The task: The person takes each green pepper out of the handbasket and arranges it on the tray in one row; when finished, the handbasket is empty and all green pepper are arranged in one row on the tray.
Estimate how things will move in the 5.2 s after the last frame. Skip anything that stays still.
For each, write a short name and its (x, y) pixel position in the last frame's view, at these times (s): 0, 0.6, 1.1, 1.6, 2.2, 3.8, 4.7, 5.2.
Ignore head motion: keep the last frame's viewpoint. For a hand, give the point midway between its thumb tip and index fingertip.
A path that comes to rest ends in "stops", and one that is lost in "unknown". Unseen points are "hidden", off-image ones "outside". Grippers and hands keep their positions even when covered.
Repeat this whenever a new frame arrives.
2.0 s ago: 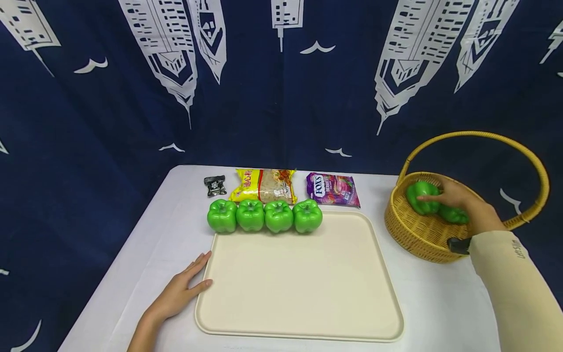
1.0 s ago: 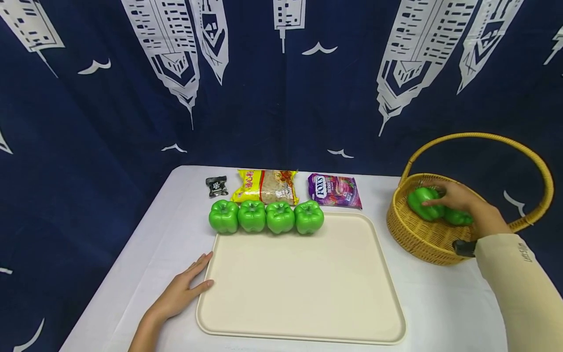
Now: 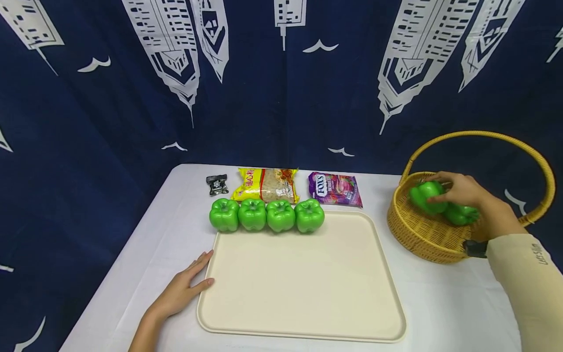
green bell pepper: (428, 198) (428, 188) (418, 190) (405, 198) (363, 209) (338, 218) stops
right hand: (431, 191) (436, 186) (429, 192) (412, 201) (370, 209) (343, 215) (396, 197) (460, 193)

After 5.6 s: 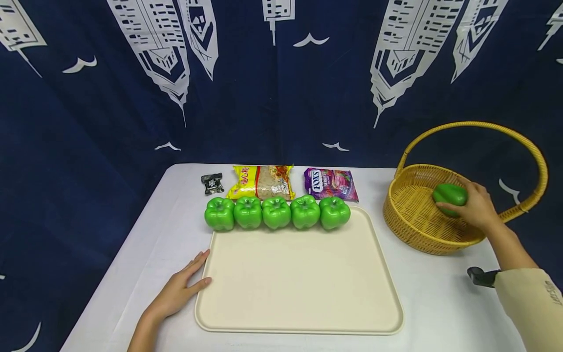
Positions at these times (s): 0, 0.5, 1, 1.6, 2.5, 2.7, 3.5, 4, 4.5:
green bell pepper: (449, 198) (446, 197) (436, 203) (427, 205) (432, 201) (436, 199) (399, 200) (372, 214) hidden
right hand: (457, 189) (450, 194) (441, 199) (431, 202) (439, 197) (438, 195) (404, 198) (374, 209) unknown

